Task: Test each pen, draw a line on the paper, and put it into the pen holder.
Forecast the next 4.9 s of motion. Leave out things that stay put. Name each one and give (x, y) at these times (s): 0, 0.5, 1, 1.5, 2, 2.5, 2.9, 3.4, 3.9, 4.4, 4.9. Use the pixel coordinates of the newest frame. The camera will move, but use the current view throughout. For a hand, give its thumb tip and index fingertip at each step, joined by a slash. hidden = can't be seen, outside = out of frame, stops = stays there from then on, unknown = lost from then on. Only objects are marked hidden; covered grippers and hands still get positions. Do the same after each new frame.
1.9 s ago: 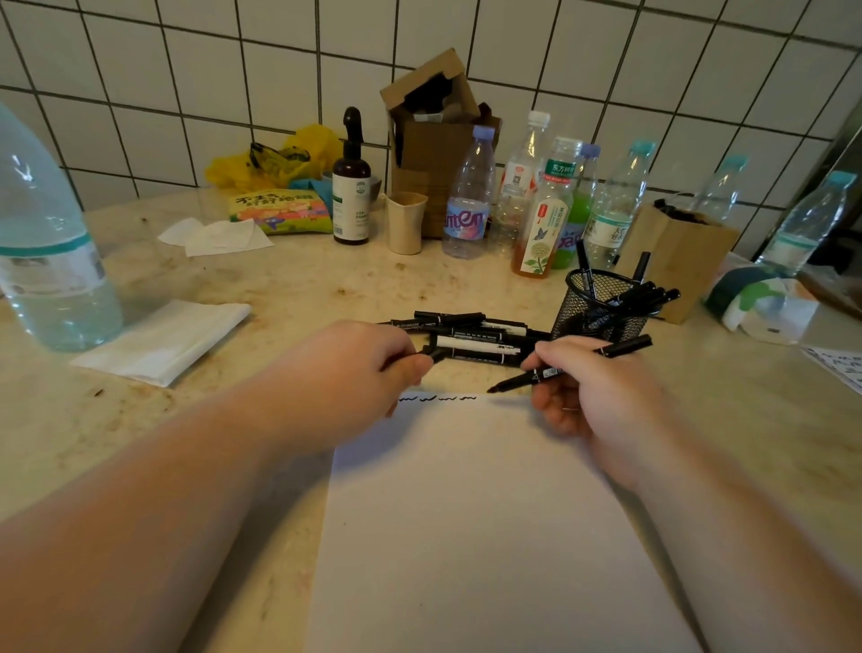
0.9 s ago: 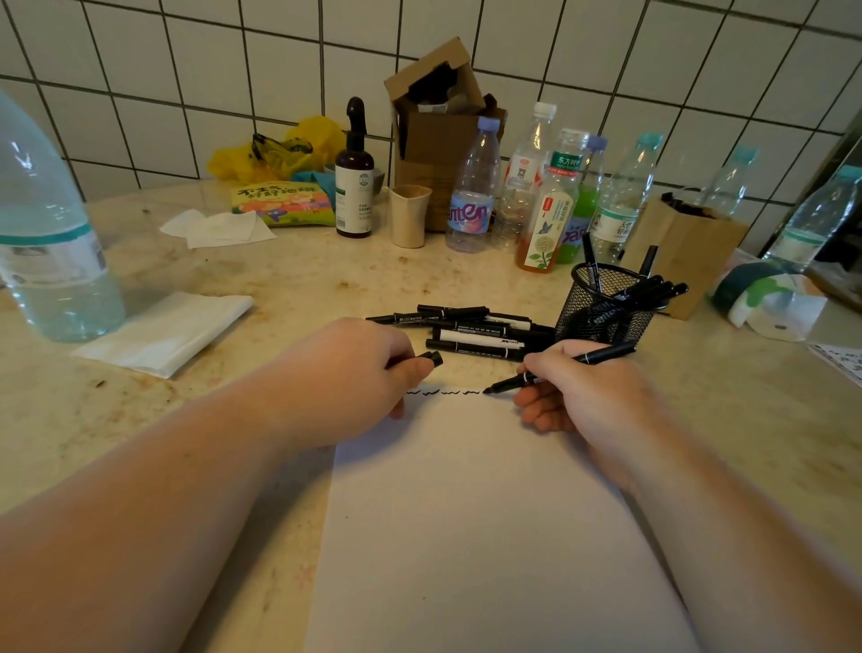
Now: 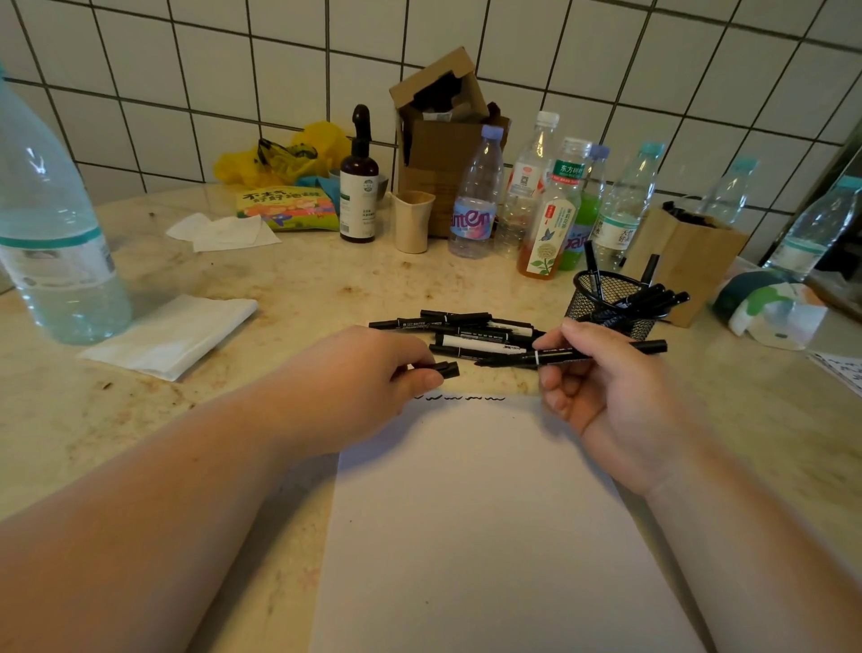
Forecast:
black marker pen: (571, 355) (517, 368) (519, 375) (659, 285) (662, 293) hidden hidden hidden hidden hidden hidden
black marker pen: hidden hidden hidden hidden hidden hidden (496, 359) (494, 340) (560, 357) (559, 418) (591, 364)
left hand: (437, 366)/(432, 385) (447, 373)/(449, 376) (450, 368)/(447, 402) (418, 299)/(418, 341) (449, 374)/(418, 401) (452, 380)/(425, 408) (453, 401)/(419, 428) (456, 403)/(427, 424) (489, 381)/(485, 381) (475, 457)/(439, 485) (466, 414)/(422, 438)
right hand: (559, 326)/(534, 343) (526, 358)/(512, 359) (526, 360)/(503, 374) (663, 284)/(657, 272) (661, 279)/(668, 259) (555, 336)/(545, 328) (524, 363)/(512, 339) (514, 358)/(513, 357) (517, 371)/(492, 362) (545, 407)/(509, 416) (561, 340)/(531, 359)

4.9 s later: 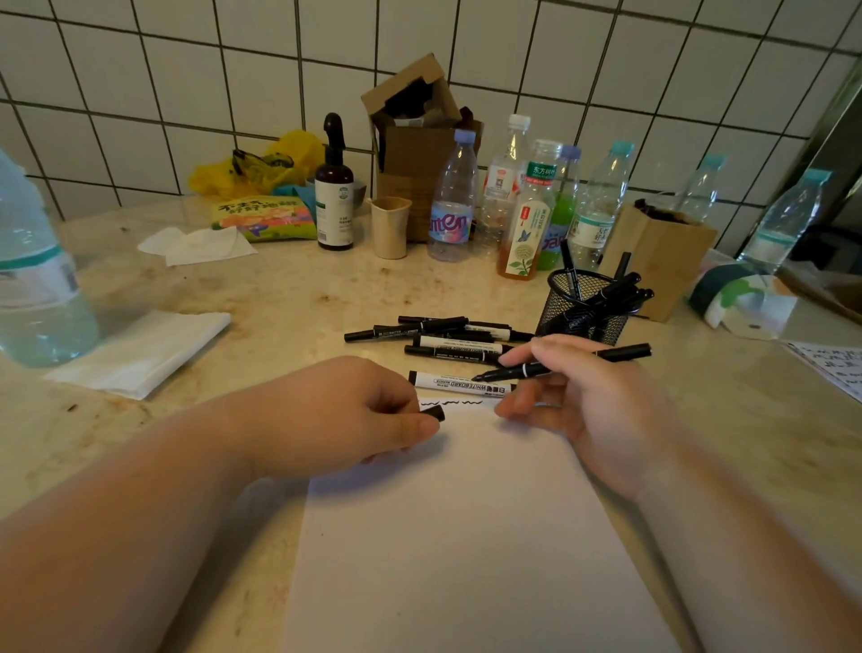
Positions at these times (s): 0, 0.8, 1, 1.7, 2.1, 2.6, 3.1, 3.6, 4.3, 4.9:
black marker pen: (563, 364) (558, 378) (559, 378) (586, 362) (553, 368) (509, 406) (515, 397) (640, 296) hidden hidden
white whiteboard marker with black cap: (469, 386) (469, 386) (469, 386) (469, 386) (469, 386) (469, 386) (469, 386) (469, 386) (469, 386) (479, 350)
left hand: (439, 420)/(395, 446) (441, 422)/(391, 440) (441, 422)/(389, 439) (436, 404)/(411, 424) (436, 401)/(429, 407) (452, 430)/(438, 458) (452, 416)/(450, 445) (441, 383)/(432, 408) (440, 392)/(429, 409) (440, 396)/(428, 411)
right hand: (533, 341)/(503, 362) (527, 372)/(521, 384) (529, 372)/(525, 385) (551, 335)/(544, 359) (538, 348)/(506, 365) (497, 412)/(493, 406) (492, 400)/(485, 391) (650, 294)/(626, 278) (532, 357)/(512, 344) (507, 374)/(497, 345)

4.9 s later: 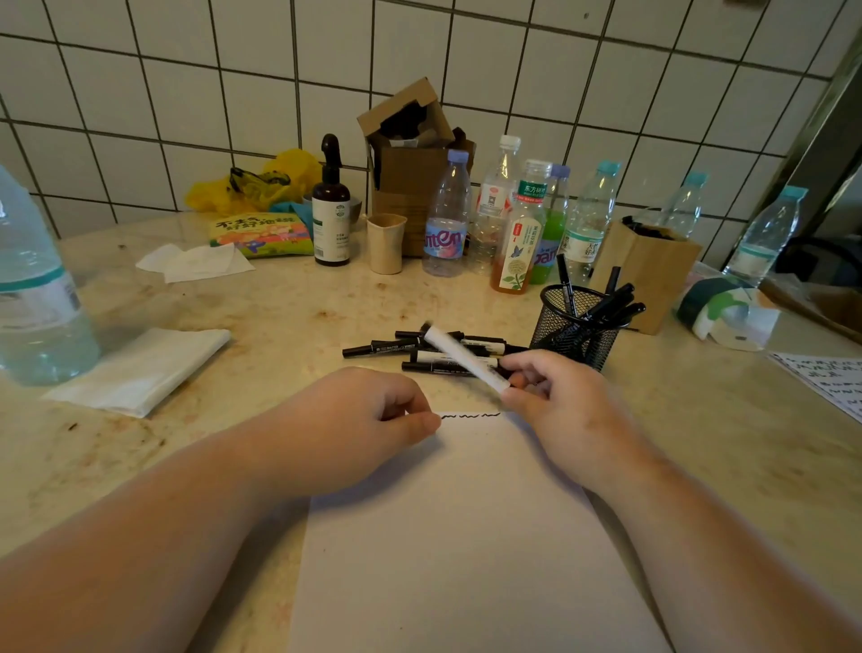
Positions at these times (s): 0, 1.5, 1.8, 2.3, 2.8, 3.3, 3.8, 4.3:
white whiteboard marker with black cap: (477, 368) (572, 380) (566, 385) (570, 385) (576, 370) (519, 386) (493, 405) (497, 400)
left hand: (438, 410)/(427, 425) (432, 421)/(402, 450) (433, 423)/(396, 455) (431, 422)/(394, 455) (432, 416)/(419, 431) (434, 405)/(428, 417) (431, 402)/(420, 430) (439, 399)/(426, 428)
right hand: (502, 387)/(493, 359) (543, 361)/(536, 378) (535, 373)/(531, 388) (540, 375)/(538, 389) (540, 348)/(541, 373) (524, 370)/(503, 379) (498, 406)/(480, 397) (492, 393)/(484, 393)

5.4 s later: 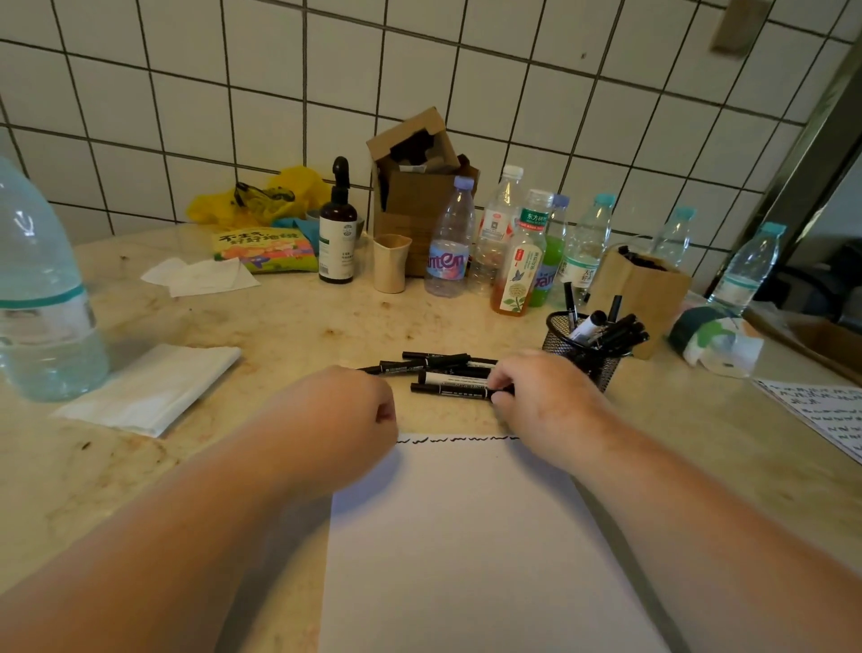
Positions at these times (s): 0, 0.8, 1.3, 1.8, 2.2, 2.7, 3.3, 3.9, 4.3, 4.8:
black marker pen: (469, 392) (489, 378) (504, 406) (466, 396) (430, 430) (420, 435) (453, 425) (499, 385) (482, 386) (479, 384)
left hand: (378, 407)/(387, 426) (433, 411)/(429, 417) (434, 450)/(409, 483) (375, 357)/(359, 399) (370, 374)/(351, 414) (373, 378)/(350, 419) (374, 377)/(356, 414) (388, 382)/(399, 393) (399, 386)/(417, 386) (414, 387)/(419, 395)
right hand: (495, 386)/(485, 387) (459, 394)/(458, 385) (475, 386)/(472, 421) (432, 384)/(424, 407) (399, 422)/(391, 437) (391, 424)/(386, 440) (426, 415)/(418, 429) (493, 366)/(474, 370) (475, 369)/(464, 373) (477, 374)/(456, 374)

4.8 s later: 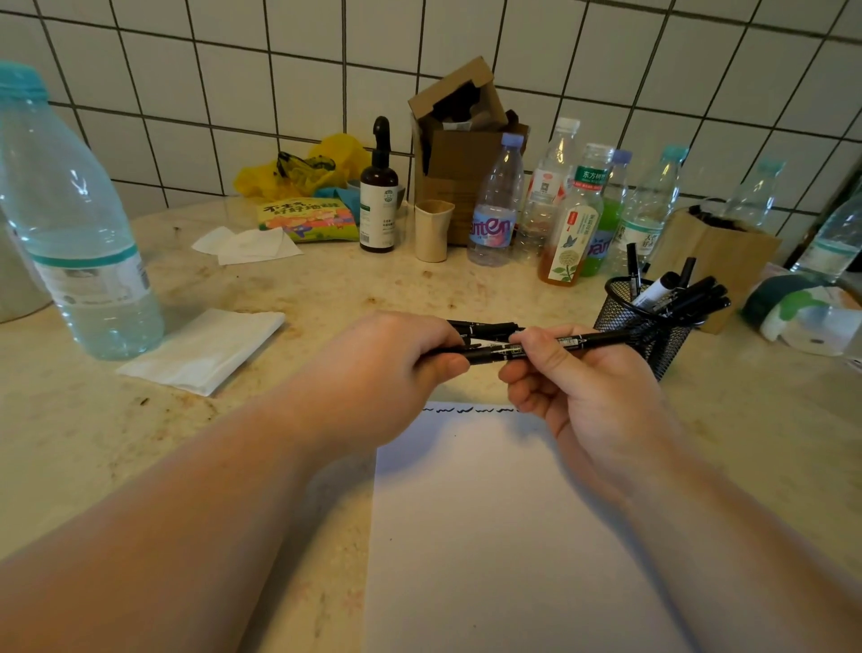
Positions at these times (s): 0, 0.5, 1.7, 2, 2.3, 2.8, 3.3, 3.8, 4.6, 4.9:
white whiteboard marker with black cap: (520, 350) (520, 350) (520, 350) (520, 350) (516, 351) (530, 333) (548, 357) (546, 375) (494, 395) (502, 394)
left hand: (462, 352)/(466, 361) (470, 351)/(483, 334) (423, 355)/(412, 377) (405, 379)/(398, 400) (411, 378)/(405, 399) (422, 328)/(447, 325) (486, 358)/(488, 378) (429, 292)/(426, 331) (424, 343)/(410, 367) (424, 342)/(413, 369)
right hand: (532, 337)/(507, 339) (537, 327)/(510, 331) (635, 282)/(629, 243) (548, 334)/(534, 321) (536, 356)/(523, 338) (488, 338)/(489, 339) (524, 322)/(504, 351) (508, 362)/(501, 384) (463, 388)/(459, 400) (468, 389)/(466, 402)

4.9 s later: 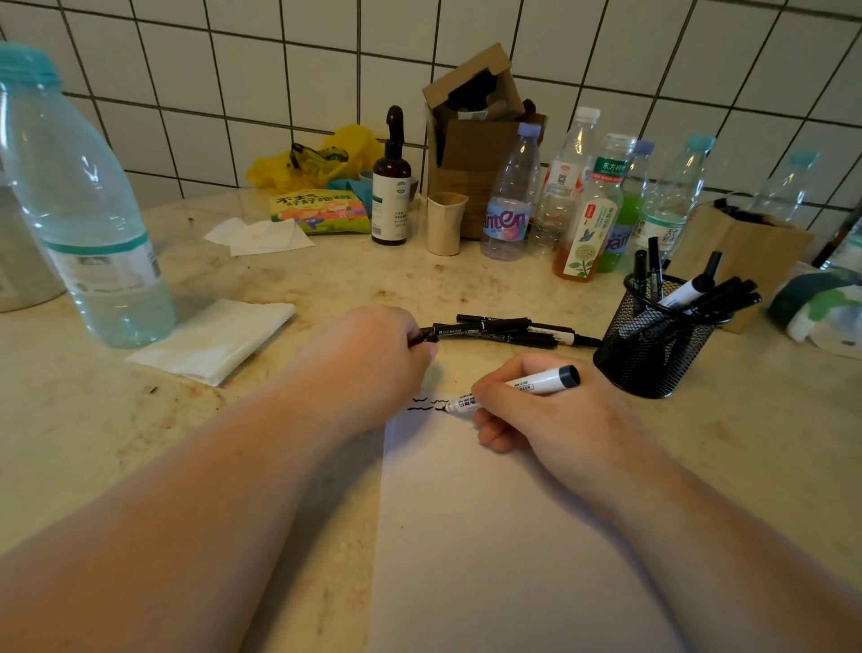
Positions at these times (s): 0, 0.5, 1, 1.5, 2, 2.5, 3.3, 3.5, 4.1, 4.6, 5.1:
white whiteboard marker with black cap: (513, 390) (570, 362) (547, 354) (552, 355) (559, 347) (755, 287) (658, 286) stops
black marker pen: hidden hidden hidden hidden hidden (508, 336) (508, 336) (508, 336) (498, 328) (570, 353) (627, 358)
left hand: (434, 336)/(422, 363) (450, 349)/(447, 350) (472, 358)/(482, 346) (486, 360)/(488, 393) (497, 355)/(508, 375) (483, 332)/(477, 336) (408, 360)/(436, 376) (408, 359)/(435, 376) (407, 353)/(437, 365) (486, 336)/(485, 353) (481, 359)/(467, 410)
right hand: (478, 385)/(476, 398) (536, 346)/(533, 362) (551, 336)/(531, 341) (549, 325)/(543, 357) (567, 313)/(540, 344) (766, 245)/(742, 260) (550, 342)/(536, 336) (521, 344)/(511, 333) (494, 325)/(495, 316) (546, 333)/(524, 345) (596, 335)/(568, 348)

